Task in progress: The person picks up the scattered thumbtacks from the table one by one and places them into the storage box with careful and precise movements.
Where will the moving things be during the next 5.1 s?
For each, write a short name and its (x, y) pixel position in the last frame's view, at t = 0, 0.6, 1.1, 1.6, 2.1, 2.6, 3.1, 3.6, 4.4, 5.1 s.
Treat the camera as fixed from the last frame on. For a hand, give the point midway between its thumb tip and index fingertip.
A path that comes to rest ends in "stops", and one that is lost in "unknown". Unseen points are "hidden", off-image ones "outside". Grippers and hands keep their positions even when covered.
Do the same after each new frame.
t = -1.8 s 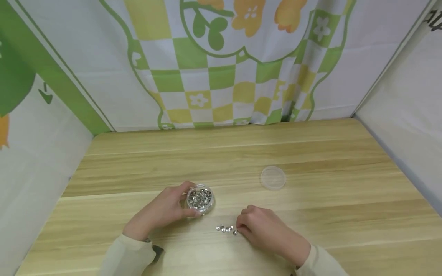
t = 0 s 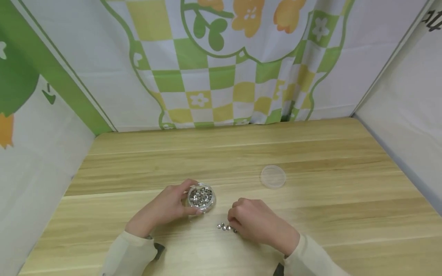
silver thumbtack: (235, 231) (235, 231) (235, 231) (235, 231) (235, 231) (235, 230) (222, 207) hidden hidden hidden
right hand: (226, 221) (224, 216) (191, 189) (192, 189) (224, 210) (228, 229) (215, 206) (190, 191) (218, 212) (220, 224)

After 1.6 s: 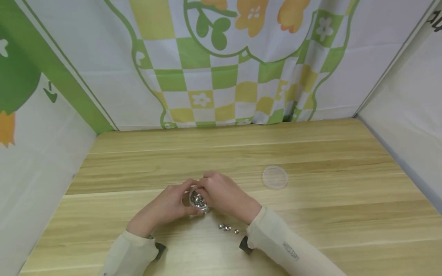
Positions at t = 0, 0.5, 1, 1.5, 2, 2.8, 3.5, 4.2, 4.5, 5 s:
silver thumbtack: (236, 231) (236, 231) (236, 230) (223, 207) hidden hidden hidden hidden hidden hidden
right hand: (193, 189) (226, 210) (229, 229) (216, 207) (191, 191) (220, 212) (221, 225) (201, 191) (193, 187) (205, 198)

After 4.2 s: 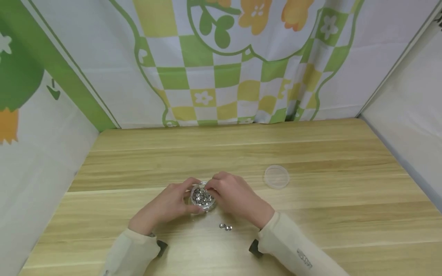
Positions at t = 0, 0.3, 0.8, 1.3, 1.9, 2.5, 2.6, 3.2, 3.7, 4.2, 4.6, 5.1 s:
silver thumbtack: (224, 225) (224, 225) (224, 225) (224, 224) (220, 215) hidden hidden hidden hidden hidden hidden hidden
right hand: (202, 190) (195, 185) (207, 197) (217, 221) (214, 214) (195, 187) (198, 187) (224, 222) (224, 227) (210, 197) (194, 187) (206, 193)

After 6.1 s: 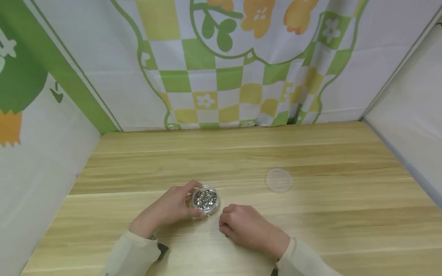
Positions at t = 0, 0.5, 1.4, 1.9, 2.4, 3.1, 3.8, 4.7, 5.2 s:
round clear storage box: (206, 200) (206, 200) (206, 200) (206, 200) (206, 200) (206, 200) (206, 200) (222, 203) (241, 203)
silver thumbtack: (227, 235) (227, 235) (227, 235) (225, 233) (220, 221) hidden hidden hidden hidden
left hand: (199, 200) (199, 201) (200, 200) (199, 200) (200, 199) (200, 201) (200, 200) (214, 202) (233, 201)
right hand: (215, 226) (200, 198) (209, 204) (219, 231) (215, 220) (196, 194) (230, 186) (271, 177) (269, 178)

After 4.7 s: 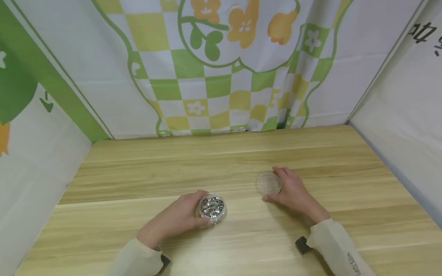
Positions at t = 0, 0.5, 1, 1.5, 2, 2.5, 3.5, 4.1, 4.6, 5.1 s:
round clear storage box: (213, 208) (231, 208) (234, 207) (238, 205) (239, 204) stops
round translucent lid: (269, 184) (269, 184) (268, 186) (247, 201) (240, 202) (239, 201) (239, 200) (237, 200) stops
left hand: (206, 208) (225, 206) (226, 205) (230, 203) (231, 202) (233, 200) (232, 198) (232, 199) (232, 200) (235, 201)
right hand: (262, 181) (260, 182) (259, 183) (240, 198) (229, 202) stops

